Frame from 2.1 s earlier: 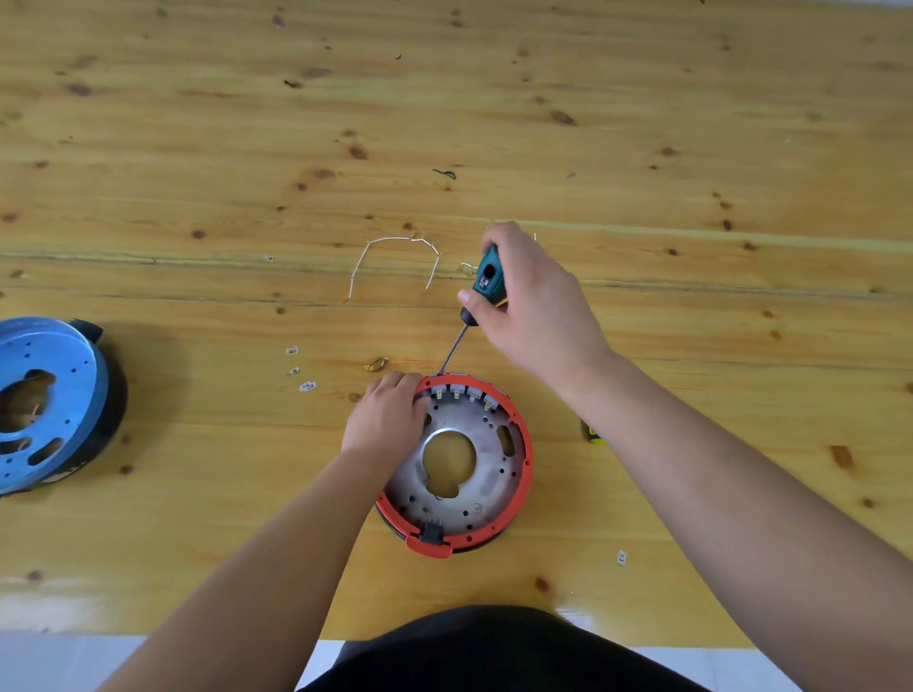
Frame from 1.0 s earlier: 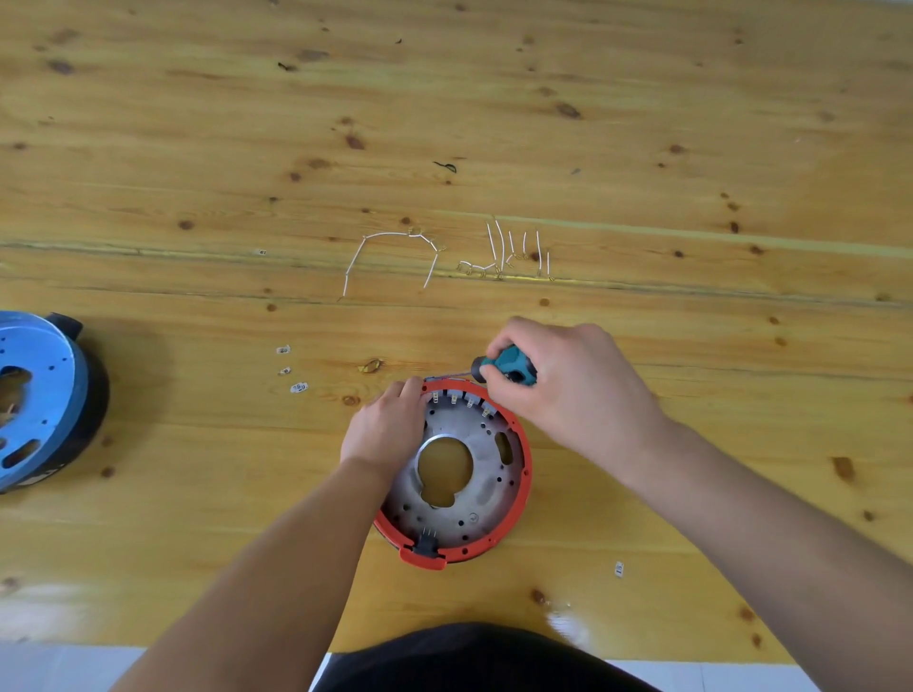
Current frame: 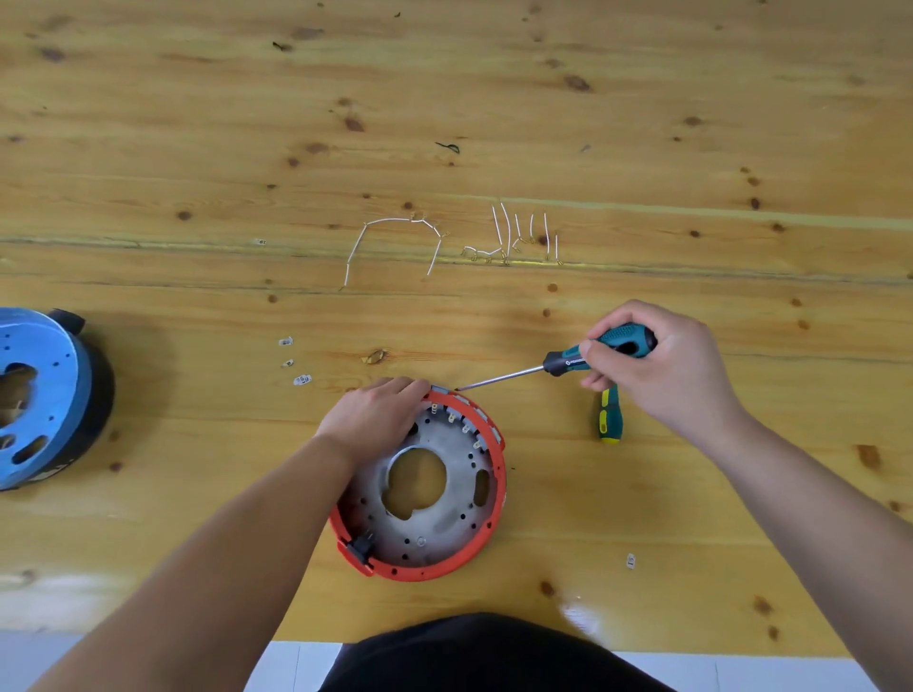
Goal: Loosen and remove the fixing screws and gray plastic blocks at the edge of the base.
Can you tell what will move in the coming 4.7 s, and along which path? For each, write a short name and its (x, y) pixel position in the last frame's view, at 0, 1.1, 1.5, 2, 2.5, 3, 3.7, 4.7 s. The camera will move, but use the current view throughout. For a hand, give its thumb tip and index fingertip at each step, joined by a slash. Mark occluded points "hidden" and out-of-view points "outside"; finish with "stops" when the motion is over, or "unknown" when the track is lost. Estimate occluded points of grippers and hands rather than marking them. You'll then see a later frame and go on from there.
round metal base with red rim: (418, 482) (418, 485) (416, 484) (417, 485) (418, 485) (407, 487) (398, 489) (398, 489)
teal and black flathead screwdriver: (556, 364) (562, 360) (566, 392) (560, 431) (537, 451) (556, 436) (557, 401) (549, 385)
right hand: (586, 345)/(592, 346) (592, 345)/(594, 342) (607, 394)/(573, 389) (597, 444)/(568, 425) (569, 479)/(545, 450) (585, 448)/(564, 437) (583, 395)/(569, 404) (570, 377)/(564, 392)

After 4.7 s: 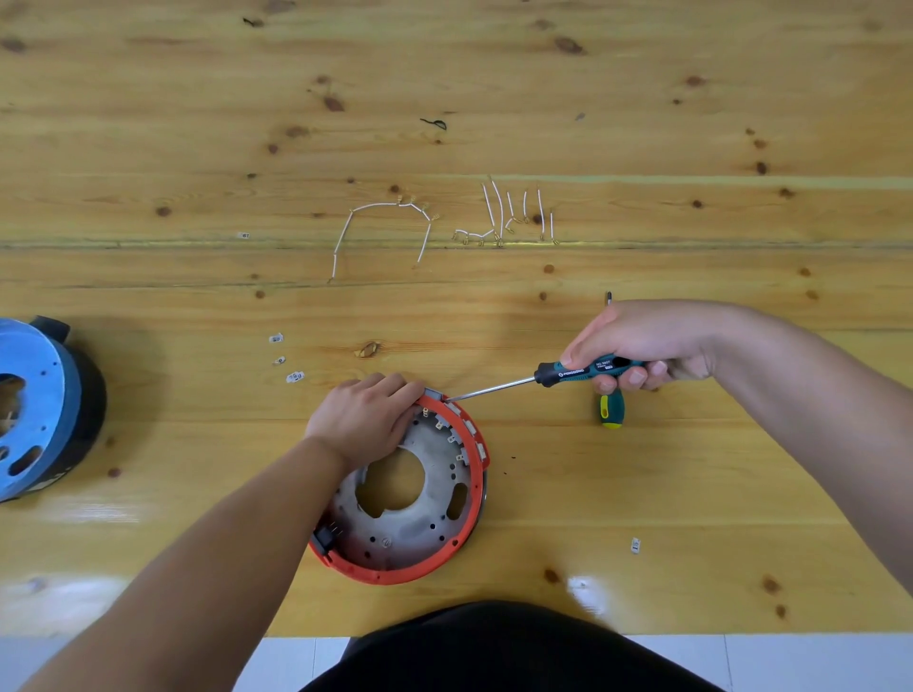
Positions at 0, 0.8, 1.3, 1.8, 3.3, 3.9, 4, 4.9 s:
round metal base with red rim: (397, 485) (400, 485) (400, 485) (402, 484) (373, 500) (358, 439) stops
teal and black flathead screwdriver: (545, 375) (537, 438) (533, 448) (550, 407) (513, 406) stops
gray plastic block: (432, 395) (432, 395) (432, 395) (432, 395) (449, 435) (450, 453) (450, 453) (478, 431)
gray plastic block: (452, 411) (452, 411) (452, 411) (452, 411) (452, 411) hidden hidden (441, 480)
left hand: (414, 402)/(412, 393) (412, 399)/(405, 397) (409, 400)/(404, 399) (413, 401)/(413, 391) (449, 456)/(428, 442) (446, 475)/(444, 441) (448, 472)/(443, 444) (444, 449)/(431, 423)
right hand: (566, 366)/(561, 381) (563, 444)/(541, 428) (560, 458)/(543, 439) (576, 422)/(559, 395) (456, 436)/(436, 418) (456, 465)/(464, 444) (453, 465)/(465, 447) (486, 445)/(481, 429)

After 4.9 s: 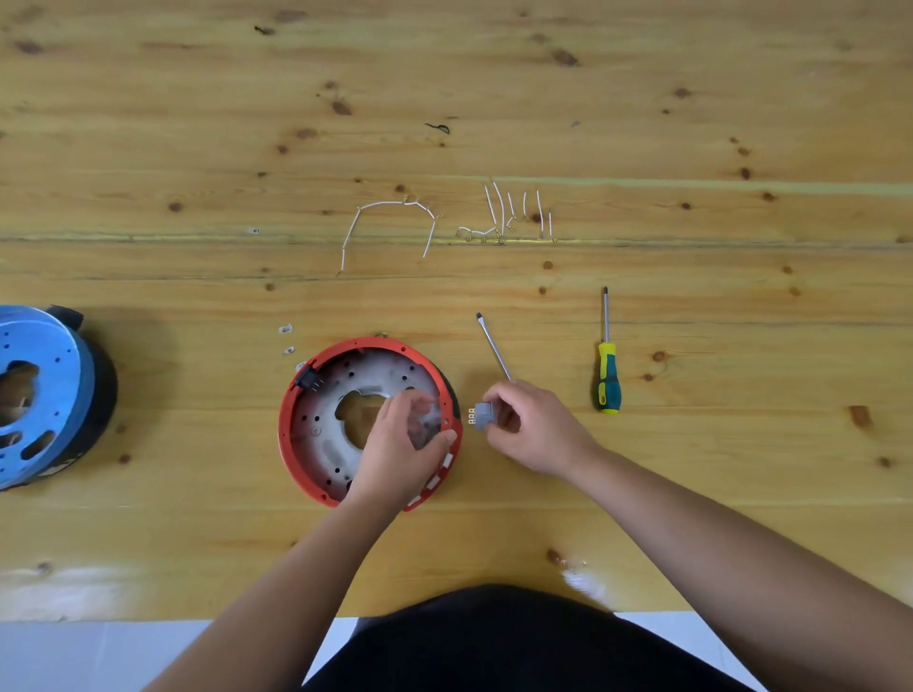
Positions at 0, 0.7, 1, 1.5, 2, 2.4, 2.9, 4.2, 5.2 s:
round metal base with red rim: (369, 424) (372, 423) (372, 423) (370, 428) (371, 425) (354, 427) (371, 455) (425, 449) (448, 448)
teal and black flathead screwdriver: (508, 380) (508, 380) (508, 380) (508, 380) (508, 380) (520, 392) (505, 373) (488, 319) (502, 281)
gray plastic block: (484, 414) (494, 332) (538, 283) (543, 267) stops
gray plastic block: (448, 461) (447, 462) (447, 462) (447, 462) (447, 462) (435, 446) (418, 375) (421, 360) (421, 360)
left hand: (452, 430)/(440, 405) (472, 330)/(477, 327) (421, 336)/(419, 344) (422, 337)/(420, 350) (419, 407)/(452, 388) (398, 396)/(425, 374) (353, 367)/(354, 364) (404, 375)/(396, 347) (422, 375)/(417, 354)
right hand: (491, 428)/(486, 412) (491, 347)/(488, 320) (536, 293)/(534, 274) (543, 281)/(541, 254) (515, 397)/(531, 366) (525, 417)/(532, 405) (515, 381)/(512, 392) (495, 309)/(536, 260) (509, 260)/(555, 193)

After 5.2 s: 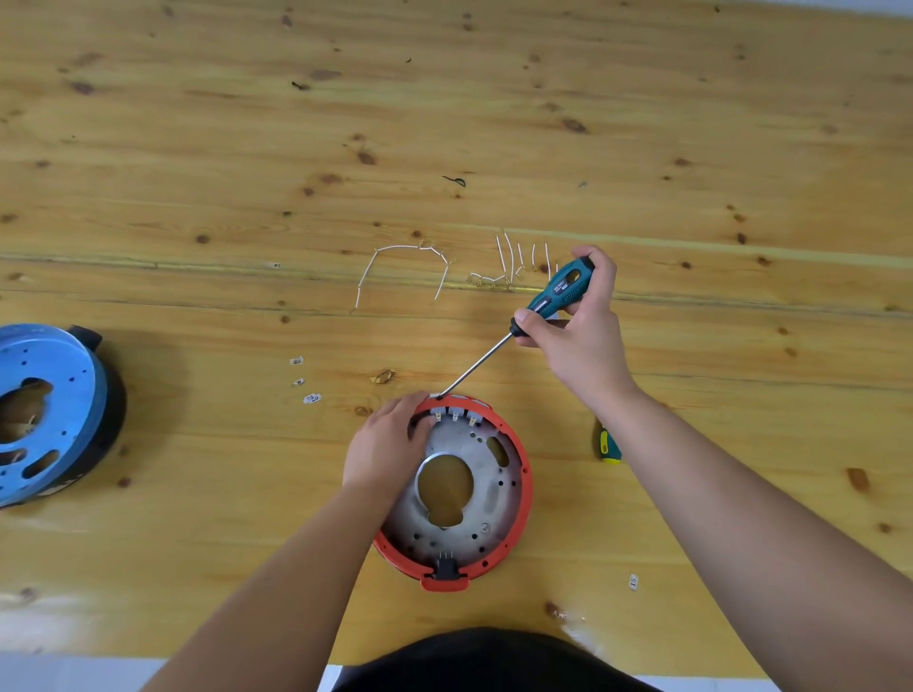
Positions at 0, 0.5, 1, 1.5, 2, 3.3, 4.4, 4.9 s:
round metal base with red rim: (451, 489) (450, 488) (450, 489) (449, 489) (450, 489) (419, 511) stops
teal and black flathead screwdriver: (515, 331) (508, 325) (504, 321) (448, 327) (461, 421) (547, 383) (551, 386) (559, 438)
left hand: (429, 414)/(424, 393) (427, 414)/(423, 395) (426, 412)/(424, 394) (426, 409)/(424, 394) (422, 417)/(423, 409) (421, 427)/(424, 415) stops
right hand: (521, 310)/(567, 252) (511, 305)/(553, 244) (506, 302)/(545, 239) (422, 296)/(445, 255) (439, 426)/(449, 411) (572, 356)/(568, 363) (566, 378)/(563, 380) (582, 439)/(563, 434)

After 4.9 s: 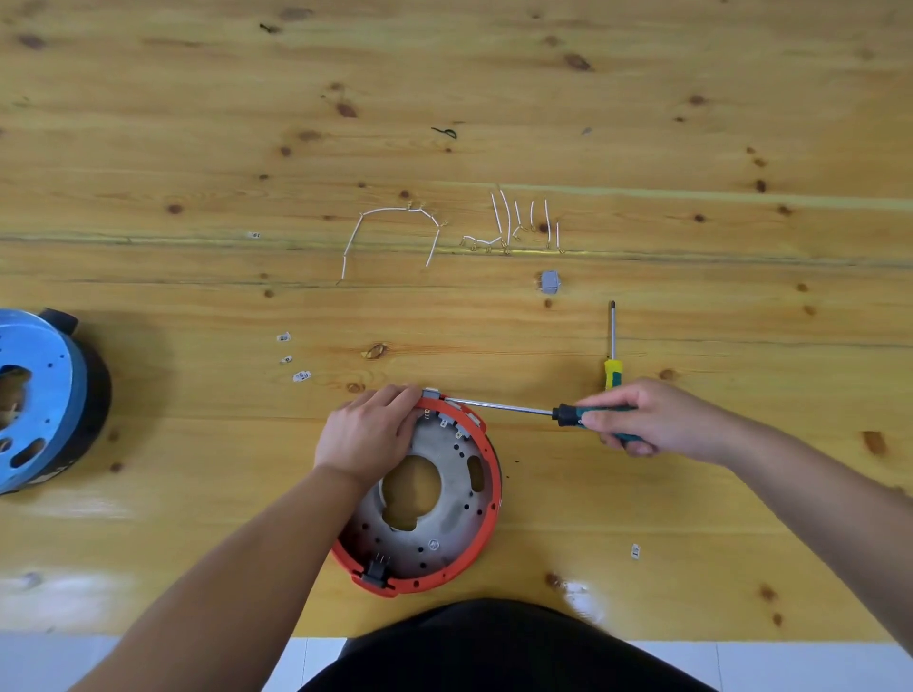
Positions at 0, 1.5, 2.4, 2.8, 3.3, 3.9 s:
teal and black flathead screwdriver: (558, 414) (538, 354) (548, 359) (551, 372) (555, 426) (540, 452)
right hand: (582, 414)/(563, 408) (550, 341)/(546, 348) (566, 349)/(551, 351) (568, 366)/(554, 369) (574, 429)/(560, 417) (561, 466)/(547, 449)

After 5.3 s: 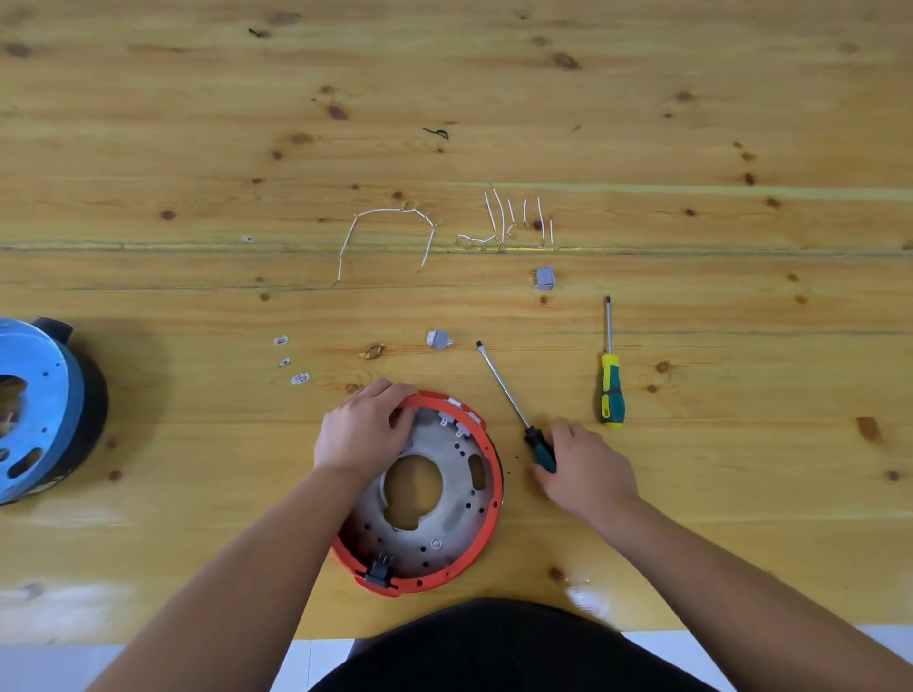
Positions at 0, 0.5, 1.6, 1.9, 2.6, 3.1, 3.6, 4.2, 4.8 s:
round metal base with red rim: (417, 491) (415, 490) (414, 490) (415, 488) (415, 492) (414, 476) stops
teal and black flathead screwdriver: (529, 427) (528, 427) (528, 427) (528, 427) (526, 428) (524, 402) (495, 396) (499, 345) (536, 328)
gray plastic block: (438, 340) (438, 340) (498, 295) (506, 284) stops
left hand: (408, 403)/(414, 390) (399, 407)/(411, 395) (402, 414)/(413, 396) (404, 409)/(415, 396) (411, 416)/(430, 390) (387, 415)/(413, 368) (389, 349)/(398, 349) (390, 350)/(394, 350) (409, 391)/(410, 367)
right hand: (530, 460)/(553, 440) (441, 352)/(438, 311) (511, 298)/(500, 292) (525, 288)/(502, 252) (515, 444)/(543, 409) (526, 417)/(529, 403) (508, 403)/(489, 382) (530, 330)/(557, 310) (569, 291)/(597, 271)

